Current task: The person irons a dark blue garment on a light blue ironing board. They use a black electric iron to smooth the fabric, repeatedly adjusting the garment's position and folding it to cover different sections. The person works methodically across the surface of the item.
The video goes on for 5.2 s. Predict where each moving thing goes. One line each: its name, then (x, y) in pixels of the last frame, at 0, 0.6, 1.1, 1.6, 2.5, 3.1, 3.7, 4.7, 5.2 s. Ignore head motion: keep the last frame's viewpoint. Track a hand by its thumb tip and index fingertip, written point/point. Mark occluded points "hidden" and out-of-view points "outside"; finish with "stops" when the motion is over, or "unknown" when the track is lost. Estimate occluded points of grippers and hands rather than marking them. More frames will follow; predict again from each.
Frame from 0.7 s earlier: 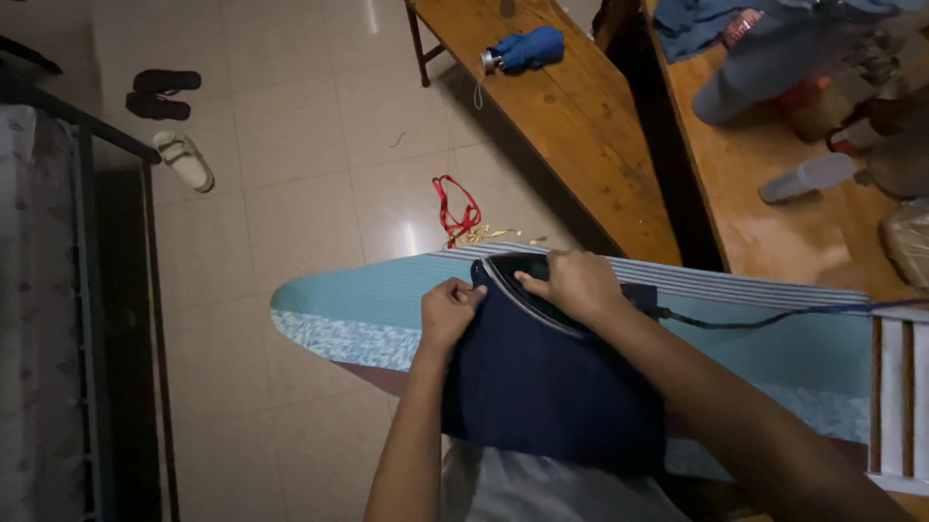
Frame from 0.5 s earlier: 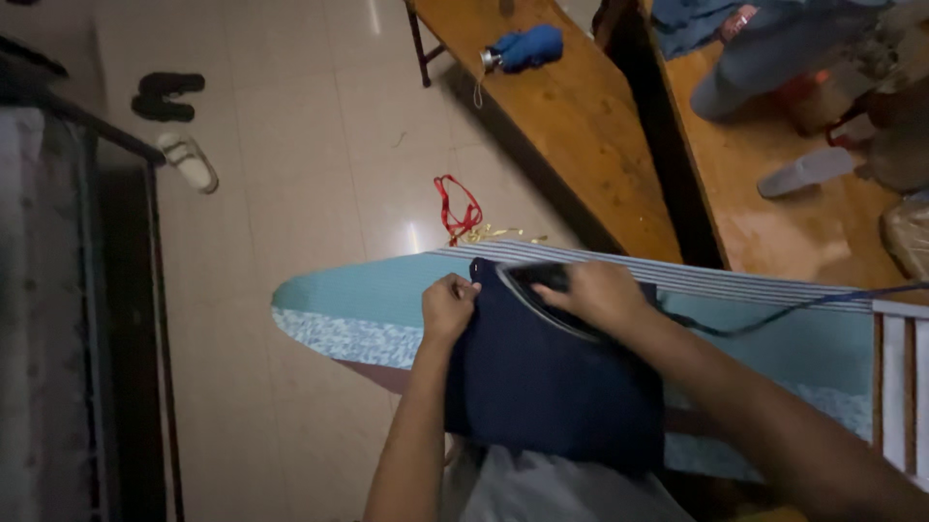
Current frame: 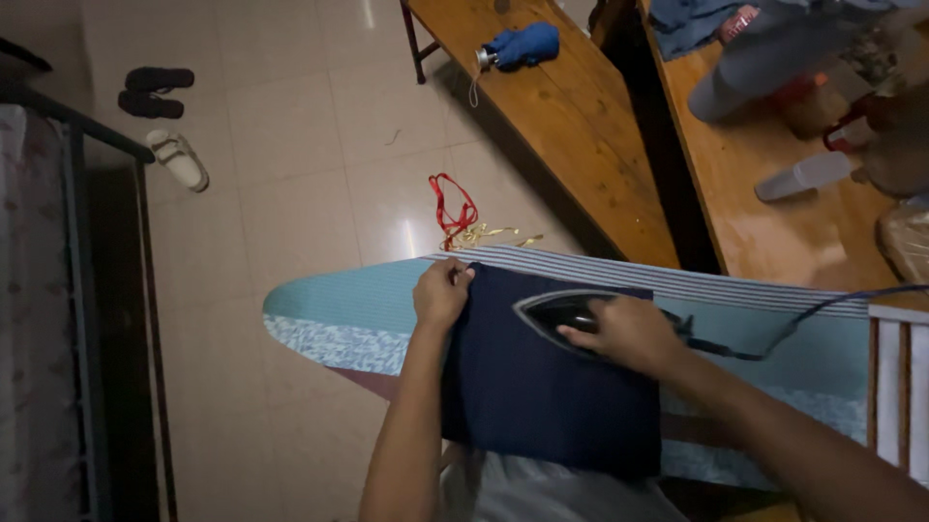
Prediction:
black electric iron: (598, 323) (548, 317) (593, 386) (642, 308) (778, 355) (824, 384) (824, 384) (824, 384) (796, 353)
dark blue garment: (549, 373) (545, 371) (548, 357) (551, 365) (557, 363) (593, 423) (547, 259) (551, 329) (544, 322)
left hand: (473, 271)/(463, 272) (485, 270)/(466, 267) (483, 268)/(464, 267) (479, 268)/(464, 268) (484, 264)/(467, 263) (527, 384)/(520, 372) (312, 53)/(340, 18) (476, 427)/(489, 408) (560, 438)/(570, 386)
right hand: (563, 335)/(600, 327) (499, 324)/(542, 318) (548, 400)/(582, 379) (606, 310)/(640, 297) (733, 324)/(764, 334) (630, 336)/(622, 321) outside (629, 413)/(629, 393) (760, 316)/(790, 324)

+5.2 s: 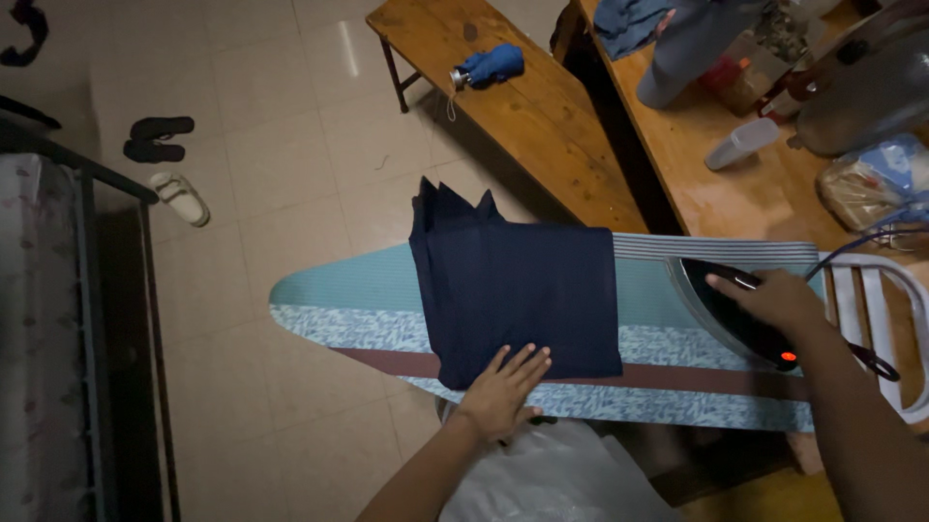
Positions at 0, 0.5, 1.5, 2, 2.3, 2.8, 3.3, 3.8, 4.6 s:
black electric iron: (748, 312) (616, 366) (581, 365) (531, 361) (555, 357) (791, 407) (882, 419) (879, 364) (878, 286)
left hand: (539, 408)/(546, 360) (454, 369)/(432, 368) (445, 356)/(431, 355) (439, 361)/(436, 368) (440, 357)/(436, 366) (437, 389)/(460, 344) (433, 353)/(445, 332) (444, 336)/(448, 321) (437, 343)/(437, 330)
right hand: (712, 281)/(743, 290) (583, 371)/(612, 363) (539, 383)/(580, 379) (483, 385)/(533, 388) (509, 383)/(559, 383) (778, 363)/(800, 381) (886, 364)/(896, 406) (894, 315)/(895, 356) (861, 303)/(865, 311)

